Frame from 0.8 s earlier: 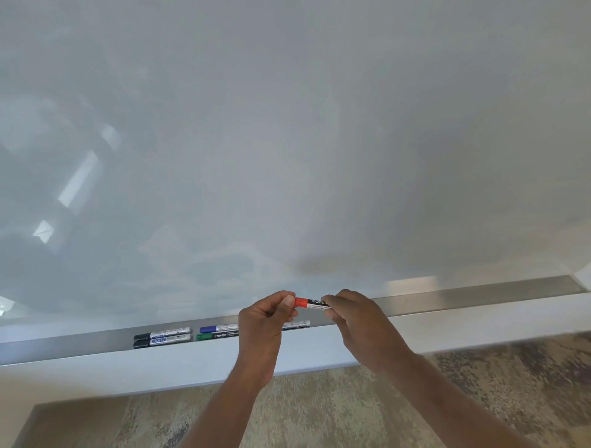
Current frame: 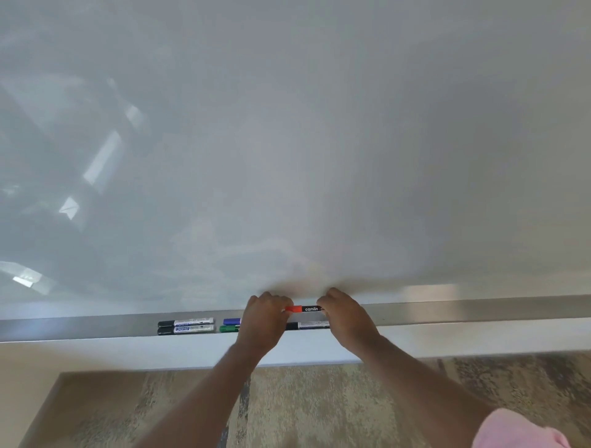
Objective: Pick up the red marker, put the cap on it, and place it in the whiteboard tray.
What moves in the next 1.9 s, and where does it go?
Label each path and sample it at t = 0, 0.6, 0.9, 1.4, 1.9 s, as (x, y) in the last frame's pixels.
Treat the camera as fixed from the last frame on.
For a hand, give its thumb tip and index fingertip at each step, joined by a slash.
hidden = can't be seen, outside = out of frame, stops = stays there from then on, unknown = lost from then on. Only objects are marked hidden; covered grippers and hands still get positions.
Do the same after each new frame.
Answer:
red marker: (307, 309) (308, 318) (307, 318) (306, 318) (309, 323)
left hand: (288, 305)/(292, 304) (273, 321)/(286, 322) (269, 325)/(286, 319) (269, 329)/(285, 321) (278, 329)/(284, 315)
right hand: (339, 314)/(326, 315) (336, 322)/(317, 313) (331, 326)/(314, 318) (332, 327)/(313, 316) (327, 326)/(327, 311)

